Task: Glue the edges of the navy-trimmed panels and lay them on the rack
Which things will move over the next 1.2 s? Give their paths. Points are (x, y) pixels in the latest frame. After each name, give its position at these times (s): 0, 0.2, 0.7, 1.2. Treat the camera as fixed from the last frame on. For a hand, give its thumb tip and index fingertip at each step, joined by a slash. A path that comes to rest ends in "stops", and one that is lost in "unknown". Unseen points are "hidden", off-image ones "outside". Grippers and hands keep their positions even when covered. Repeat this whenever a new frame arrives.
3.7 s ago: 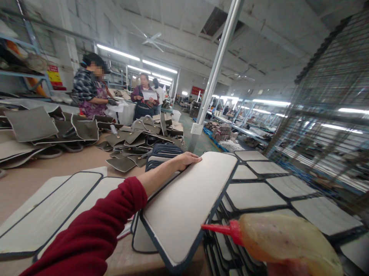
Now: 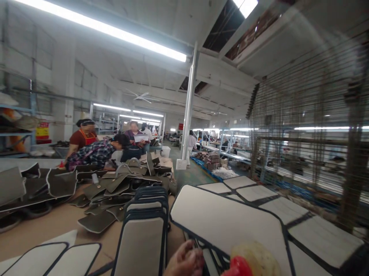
white navy-trimmed panel: hidden hidden (185, 231) (168, 275)
left hand: (193, 254)/(194, 245) (187, 230)/(189, 209) (195, 204)/(203, 202) (193, 243)/(205, 241)

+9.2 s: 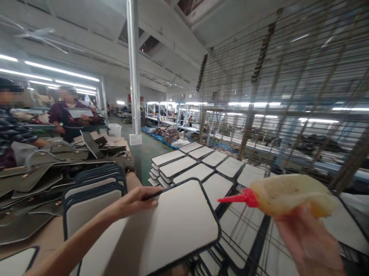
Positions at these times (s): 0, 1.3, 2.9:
glue squeeze bottle with red nozzle: (285, 195) (296, 202) (229, 218)
white navy-trimmed panel: (156, 232) (163, 255) (179, 218)
left hand: (160, 204)/(171, 191) (170, 220)/(179, 206) (183, 193)/(189, 187)
right hand: (298, 197)/(295, 185) (316, 207)/(302, 187) (230, 223)/(246, 211)

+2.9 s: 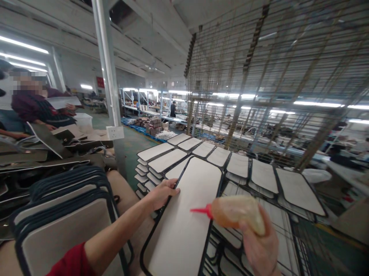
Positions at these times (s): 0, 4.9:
white navy-trimmed panel: (183, 221) (239, 219)
white navy-trimmed panel: (69, 236) outside
left hand: (186, 194)/(189, 185) (175, 241)/(181, 240)

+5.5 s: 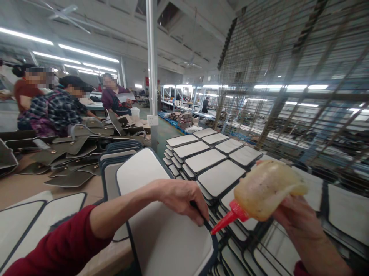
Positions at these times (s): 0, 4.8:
white navy-trimmed panel: (164, 222) (147, 214)
left hand: (202, 228)/(210, 232) (168, 159)/(163, 162)

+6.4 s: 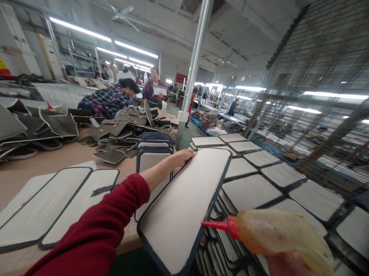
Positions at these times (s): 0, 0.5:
right hand: (287, 241)/(296, 220) (285, 253)/(290, 224)

